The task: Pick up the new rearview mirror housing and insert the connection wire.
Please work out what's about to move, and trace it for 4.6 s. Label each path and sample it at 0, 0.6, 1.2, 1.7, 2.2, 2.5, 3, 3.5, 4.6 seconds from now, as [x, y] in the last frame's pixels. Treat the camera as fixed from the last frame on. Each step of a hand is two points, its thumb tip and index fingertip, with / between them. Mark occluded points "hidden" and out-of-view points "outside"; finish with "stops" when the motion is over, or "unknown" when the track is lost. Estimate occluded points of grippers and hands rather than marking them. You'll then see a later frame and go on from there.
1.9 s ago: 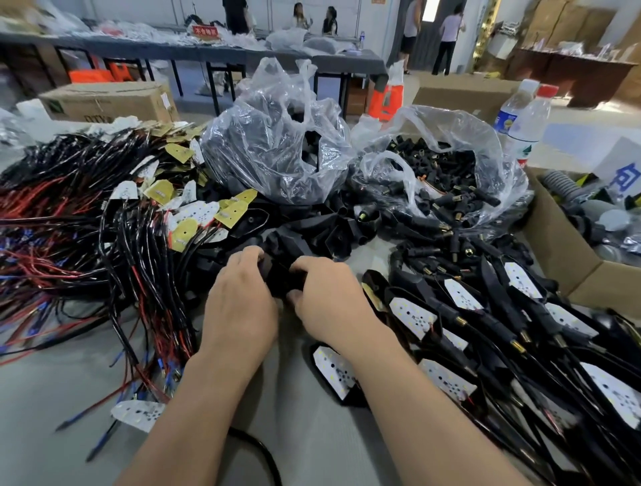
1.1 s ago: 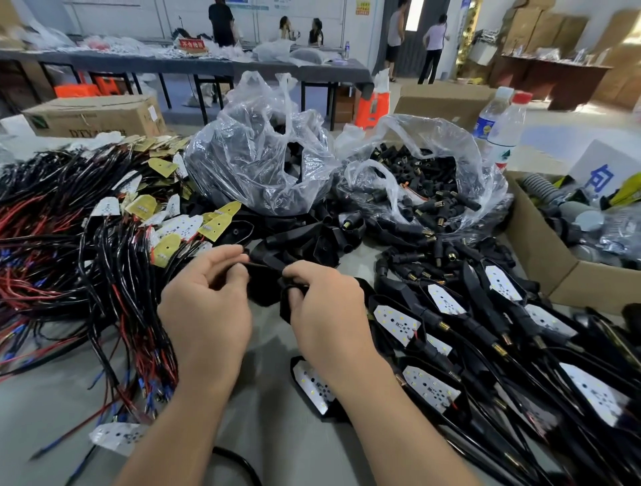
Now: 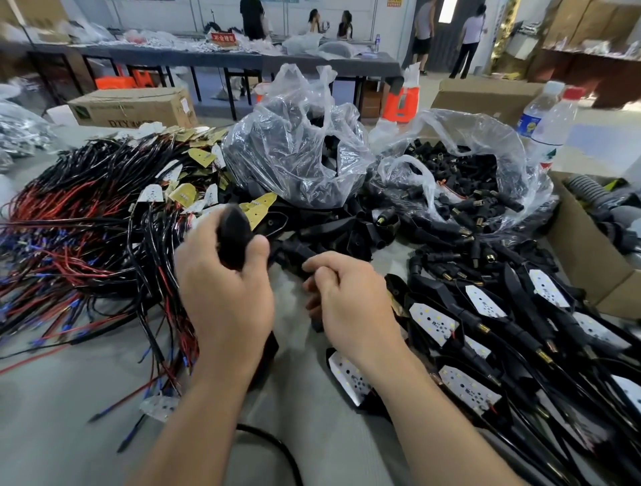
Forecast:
black plastic mirror housing: [234, 238] [122, 239] [190, 226] [338, 307] [329, 300] [333, 300] [331, 313] [333, 310] [335, 298]
black plastic mirror housing: [317, 319] [328, 305] stops
black cable with white LED board: hidden [198, 286] [307, 192] [370, 256] [378, 250] [432, 241] [442, 242] [451, 242] [456, 238]
left hand: [256, 237]/[229, 212] [140, 233]/[157, 241] [201, 224]/[218, 237] [345, 274]/[372, 302] [329, 271]/[350, 295] [332, 275]/[361, 294] [341, 290]/[356, 295] [345, 293]/[358, 286] [333, 276]/[355, 282]
right hand: [324, 269]/[300, 277] [197, 261]/[213, 258] [309, 175]/[295, 166] [356, 261]/[354, 261] [353, 279]/[346, 279] [416, 241]/[411, 249] [423, 246]/[415, 255] [423, 244]/[419, 247] [425, 244]/[420, 245]

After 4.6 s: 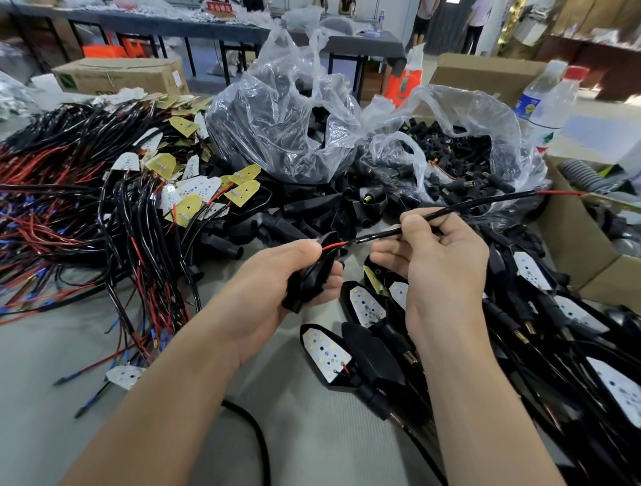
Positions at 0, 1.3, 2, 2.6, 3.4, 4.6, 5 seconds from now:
black plastic mirror housing: [314, 273] [320, 272] [318, 260] [223, 217] [284, 228] [275, 245] [353, 321]
black cable with white LED board: [441, 212] [414, 211] [312, 203] [284, 258] [323, 269] [380, 237] [415, 255]
left hand: [312, 250]/[335, 256] [336, 258]/[347, 245] [306, 229]/[346, 228] [194, 202]/[229, 196] [256, 204]/[275, 187] [263, 234]/[270, 215] [339, 347]/[363, 286]
right hand: [409, 219]/[403, 220] [380, 228]/[375, 232] [316, 247]/[325, 204] [349, 287]/[348, 298] [311, 273]/[319, 280] [411, 226]/[399, 212] [418, 239]/[417, 230]

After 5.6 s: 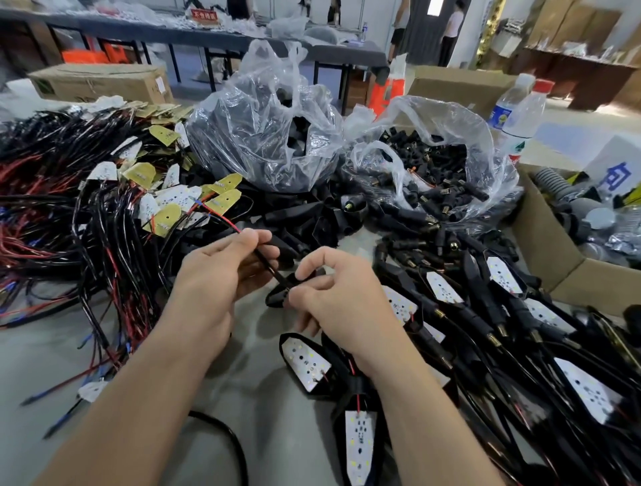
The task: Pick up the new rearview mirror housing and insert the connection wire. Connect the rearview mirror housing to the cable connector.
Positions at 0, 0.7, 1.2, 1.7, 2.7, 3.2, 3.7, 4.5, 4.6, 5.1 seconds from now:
black plastic mirror housing: [359, 436] [306, 459] [288, 451] [281, 449] [286, 436] [291, 444] [290, 446] [291, 446] [291, 446] [308, 446]
black cable with white LED board: [285, 284] [240, 333] [250, 344] [244, 348] [255, 349] [246, 351] [246, 348] [259, 354] [260, 361] [278, 339]
black connector stem with brass thread: hidden hidden hidden hidden [332, 228] [355, 229] [353, 233] [321, 244] [318, 244] [341, 236]
left hand: [249, 233]/[270, 237] [236, 232]/[244, 224] [272, 255]/[274, 239] [259, 248]/[263, 240] [277, 259]/[288, 247] [288, 254]/[294, 243] [291, 258]/[296, 243] [302, 261]/[300, 226] [312, 266]/[310, 223] [302, 286]/[298, 287]
right hand: [296, 300]/[298, 285] [338, 265]/[335, 267] [407, 241]/[393, 232] [401, 252]/[394, 255] [334, 231]/[323, 212] [355, 236]/[366, 224] [352, 239]/[363, 229] [320, 252]/[332, 237] [319, 256]/[327, 238] [339, 243]/[345, 227]

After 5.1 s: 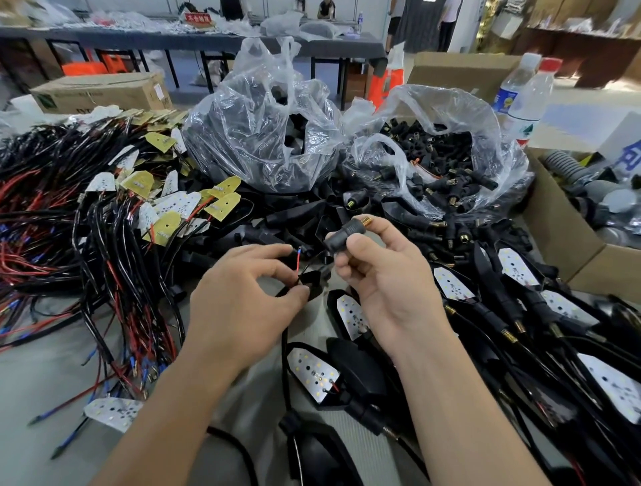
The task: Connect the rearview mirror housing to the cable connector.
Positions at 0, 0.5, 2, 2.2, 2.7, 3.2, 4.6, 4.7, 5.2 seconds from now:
black plastic mirror housing: [320, 456] [318, 452] [315, 451] [315, 451] [312, 455] [309, 456] [309, 451] [308, 449] [304, 457]
black cable with white LED board: [284, 346] [291, 340] [309, 332] [305, 332] [294, 335] [297, 337] [302, 331] [301, 330] [295, 335]
black connector stem with brass thread: [345, 235] [320, 259] [305, 263] [287, 259] [272, 251] [279, 251] [271, 246] [271, 248] [282, 251]
left hand: [307, 290]/[302, 291] [320, 288]/[310, 291] [325, 285]/[324, 263] [313, 283]/[310, 263] [294, 267]/[299, 250] [304, 265]/[304, 254] [298, 259]/[301, 253] [298, 258]/[299, 254] [304, 267]/[307, 256]
right hand: [342, 243]/[348, 227] [321, 265]/[325, 248] [344, 253]/[354, 224] [349, 238]/[340, 230] [327, 269]/[313, 266] [331, 271]/[317, 268] [317, 246]/[311, 270] [324, 250]/[317, 268] [313, 264]/[305, 271]

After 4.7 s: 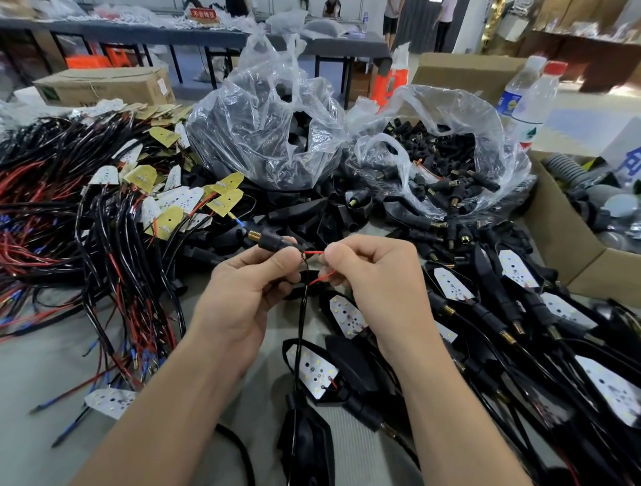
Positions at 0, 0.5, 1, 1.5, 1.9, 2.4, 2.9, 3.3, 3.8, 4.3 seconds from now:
black plastic mirror housing: [306, 443] [302, 451] [305, 450] [306, 451] [331, 468] [352, 469] [340, 454] [325, 442] [247, 423] [243, 420]
black cable with white LED board: [301, 326] [296, 330] [305, 332] [317, 344] [330, 347] [353, 351] [328, 340] [332, 314] [307, 274] [305, 263]
black connector stem with brass thread: [273, 243] [285, 246] [285, 246] [338, 288] [346, 285] [358, 286] [340, 269] [371, 245] [363, 249] [358, 255]
left hand: [300, 254]/[302, 250] [306, 263]/[309, 252] [317, 277]/[309, 251] [345, 315]/[352, 297] [349, 310]/[350, 326] [361, 307]/[342, 332] [351, 288]/[353, 266] [338, 299]/[340, 303] [312, 270]/[327, 273] [299, 257]/[314, 263]
right hand: [326, 247]/[319, 265] [314, 261]/[306, 268] [316, 256]/[310, 274] [347, 230]/[334, 243] [368, 222]/[355, 231] [379, 230]/[365, 243] [351, 238]/[337, 244] [386, 221]/[375, 220] [382, 225]/[366, 244] [373, 243]/[366, 246]

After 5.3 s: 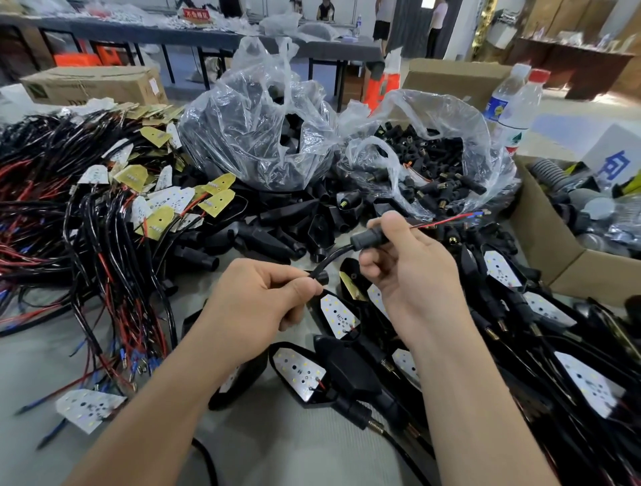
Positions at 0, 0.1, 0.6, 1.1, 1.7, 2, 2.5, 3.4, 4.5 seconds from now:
black plastic mirror housing: [238, 379] [239, 378] [271, 347] [299, 319] [273, 291] [262, 273] [281, 287] [287, 266] [277, 259]
black cable with white LED board: [322, 266] [323, 263] [324, 275] [359, 257] [348, 236] [346, 245] [390, 238] [413, 252] [404, 246]
black connector stem with brass thread: [370, 238] [358, 241] [344, 262] [391, 241] [373, 230] [369, 241] [338, 253] [358, 249] [341, 250]
left hand: [313, 280]/[321, 289] [311, 277]/[319, 286] [322, 279]/[328, 265] [305, 305]/[319, 275] [283, 272]/[299, 254] [268, 253]/[283, 234] [283, 269]/[305, 252] [283, 245]/[272, 233] [265, 245]/[267, 234]
right hand: [380, 216]/[369, 229] [368, 218]/[359, 236] [342, 226]/[351, 254] [390, 207]/[400, 241] [360, 225]/[365, 238] [354, 239]/[359, 254] [317, 254]/[315, 273] [324, 245]/[320, 254] [336, 254]/[335, 254]

